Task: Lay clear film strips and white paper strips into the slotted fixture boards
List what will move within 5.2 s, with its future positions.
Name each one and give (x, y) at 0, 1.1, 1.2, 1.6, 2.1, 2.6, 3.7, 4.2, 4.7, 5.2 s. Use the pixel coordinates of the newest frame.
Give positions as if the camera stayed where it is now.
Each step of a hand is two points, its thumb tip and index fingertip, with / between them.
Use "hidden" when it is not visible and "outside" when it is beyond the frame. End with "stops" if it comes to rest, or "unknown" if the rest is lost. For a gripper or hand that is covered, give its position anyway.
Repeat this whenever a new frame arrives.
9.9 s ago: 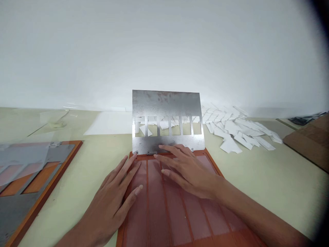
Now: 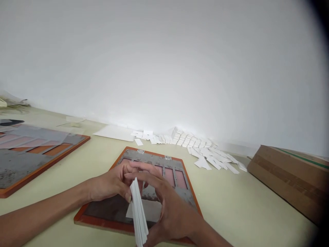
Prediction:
stack of white paper strips: (139, 213) (149, 182) (148, 183) (148, 183) (147, 184) (147, 185) (146, 186) (181, 171) stops
left hand: (137, 206)/(135, 193) (152, 183)/(158, 179) (152, 181)/(157, 180) (153, 181)/(159, 177) (152, 179)/(156, 180) (153, 178)/(157, 180) (154, 184)/(153, 180) (137, 161)/(138, 163) (138, 161)/(137, 168) (139, 160)/(137, 169)
right hand: outside/(128, 173) (146, 191)/(147, 163) (147, 192)/(147, 164) (146, 192)/(147, 163) (143, 195)/(146, 162) (144, 193)/(146, 161) (150, 197)/(146, 167) (180, 190)/(176, 163) (180, 183)/(180, 170) (181, 184)/(179, 169)

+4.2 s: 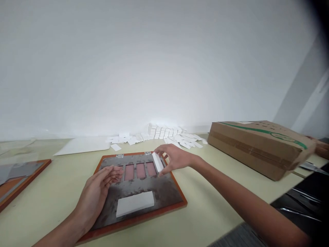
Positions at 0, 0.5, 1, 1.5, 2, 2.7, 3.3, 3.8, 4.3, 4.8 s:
stack of white paper strips: (158, 163) (159, 162) (159, 164) (161, 162) (153, 163) (151, 166) (151, 166) (144, 163) (141, 167) (140, 167)
left hand: (116, 169)/(118, 170) (117, 168)/(118, 175) (117, 168)/(118, 176) (118, 168)/(119, 175) (118, 168)/(120, 176) stops
right hand: (160, 179)/(154, 157) (160, 173)/(159, 162) (161, 173)/(158, 162) (167, 177)/(159, 160) (157, 179)/(154, 163) (154, 182)/(150, 163) (155, 182)/(150, 164) (145, 179)/(147, 162) (141, 184)/(145, 165) (141, 184)/(145, 166)

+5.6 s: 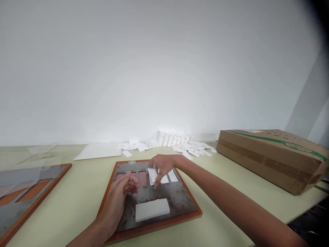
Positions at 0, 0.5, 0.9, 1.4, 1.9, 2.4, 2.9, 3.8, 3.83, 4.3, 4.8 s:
stack of white paper strips: (153, 175) (152, 171) (142, 173) (142, 174) (145, 175) (142, 174) (152, 169) (162, 168) stops
left hand: (135, 173)/(136, 184) (133, 172)/(135, 183) (130, 173)/(133, 185) (129, 172)/(131, 185) (129, 172)/(131, 184) (129, 172)/(131, 184) (138, 184)/(142, 184) (143, 187)/(141, 179) (144, 187)/(142, 179) (146, 182)/(144, 179) (146, 184)/(141, 176)
right hand: (156, 191)/(151, 174) (151, 186)/(156, 171) (141, 189)/(147, 172) (142, 191)/(148, 173) (144, 191)/(151, 173) (145, 192)/(145, 175) (151, 183)/(148, 163) (161, 182)/(158, 162) stops

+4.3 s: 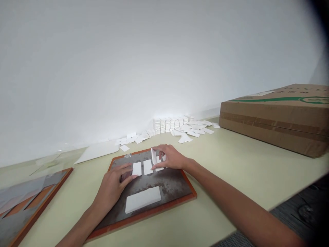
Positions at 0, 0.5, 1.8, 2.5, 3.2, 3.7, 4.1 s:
stack of white paper strips: (154, 157) (154, 158) (127, 168) (152, 144) (150, 148) (146, 152) (120, 170)
left hand: (138, 174)/(138, 171) (139, 176)/(136, 168) (119, 162)/(122, 162) (131, 176)/(124, 167) (130, 175)/(127, 172) (121, 167)/(127, 170) (103, 159)/(107, 159)
right hand: (152, 171)/(151, 149) (152, 171)/(151, 150) (122, 180)/(125, 160) (150, 147)/(151, 139) (148, 151)/(148, 144) (143, 160)/(144, 149) (113, 183)/(116, 169)

